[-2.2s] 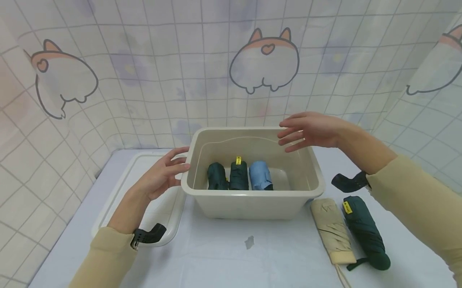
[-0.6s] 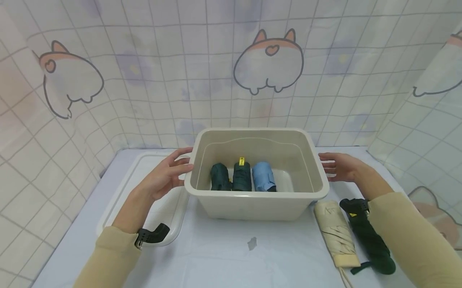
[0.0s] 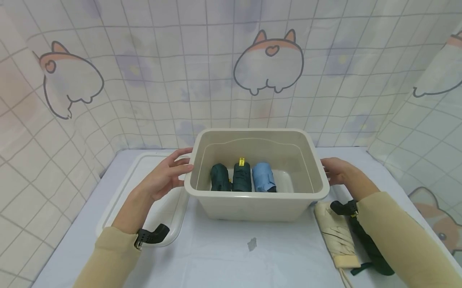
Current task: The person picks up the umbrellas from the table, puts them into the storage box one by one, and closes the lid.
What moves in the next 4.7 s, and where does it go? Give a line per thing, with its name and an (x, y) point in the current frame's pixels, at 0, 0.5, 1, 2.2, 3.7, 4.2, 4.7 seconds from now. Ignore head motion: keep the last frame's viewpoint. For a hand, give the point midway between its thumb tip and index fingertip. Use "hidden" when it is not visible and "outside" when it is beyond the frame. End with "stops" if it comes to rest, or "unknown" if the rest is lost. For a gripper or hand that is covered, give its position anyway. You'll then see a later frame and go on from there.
periwinkle blue folded umbrella: hidden hidden hidden (328, 163) (323, 133) (290, 134) (263, 144)

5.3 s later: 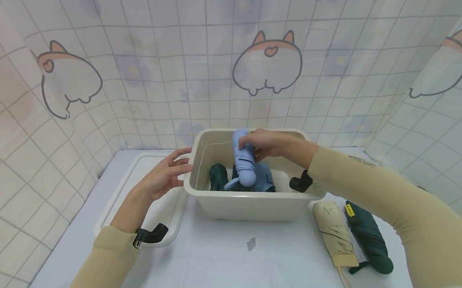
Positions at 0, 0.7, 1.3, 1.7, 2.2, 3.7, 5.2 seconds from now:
periwinkle blue folded umbrella: (244, 158) (235, 167) (232, 176) stops
right hand: (240, 144) (232, 155) (239, 150) (243, 141) (261, 136) (342, 162) (356, 201)

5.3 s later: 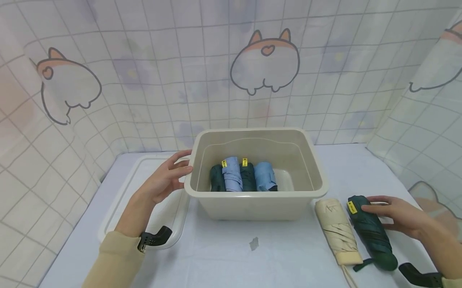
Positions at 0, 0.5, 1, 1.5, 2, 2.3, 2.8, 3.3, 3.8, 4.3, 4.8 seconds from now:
dark green folded umbrella: (371, 232) (370, 232) (370, 231) (370, 215) (367, 198) (363, 187) (356, 169) (344, 146) (318, 137) (290, 142) (270, 151)
right hand: (359, 200) (356, 201) (356, 204) (359, 190) (358, 175) (353, 163) (346, 145) (331, 126) (306, 119) (280, 125) (263, 136)

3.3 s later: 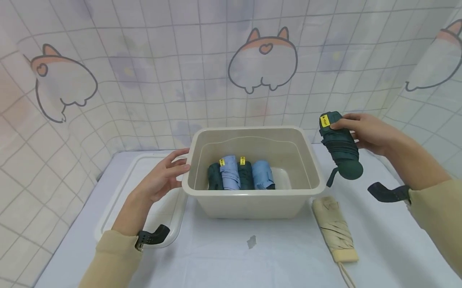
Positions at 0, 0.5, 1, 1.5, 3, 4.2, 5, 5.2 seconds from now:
dark green folded umbrella: (341, 145) (316, 136) (288, 140) (268, 150) (255, 171) stops
right hand: (328, 124) (304, 118) (278, 124) (260, 135) (256, 136) (303, 134) (325, 161) (324, 173)

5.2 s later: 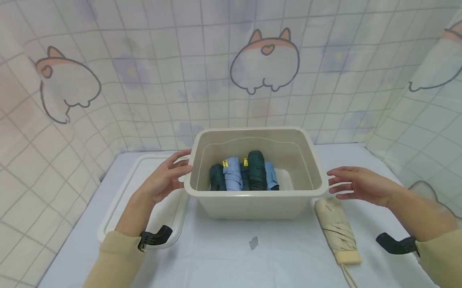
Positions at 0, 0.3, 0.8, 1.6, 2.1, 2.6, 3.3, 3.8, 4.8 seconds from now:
beige folded umbrella: (338, 230) (338, 230) (338, 230) (338, 230) (337, 230) (339, 228) (339, 220) (348, 204) (354, 164)
right hand: (326, 174) (327, 186) (336, 194) (333, 205) (329, 207) (331, 205) (330, 196) (338, 182) (345, 143)

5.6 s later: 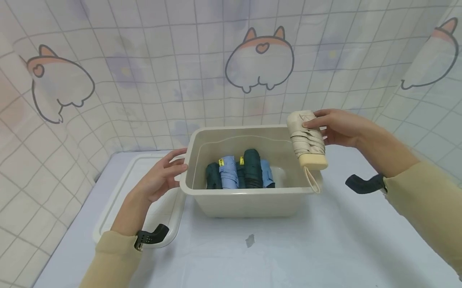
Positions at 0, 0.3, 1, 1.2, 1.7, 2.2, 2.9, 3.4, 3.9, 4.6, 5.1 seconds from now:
beige folded umbrella: (307, 139) (288, 139) (252, 147) (247, 151) (243, 157) (240, 170) stops
right hand: (299, 124) (280, 125) (248, 134) (244, 139) (240, 145) (243, 145) (249, 132) (260, 131) (278, 133) (309, 143) (309, 163)

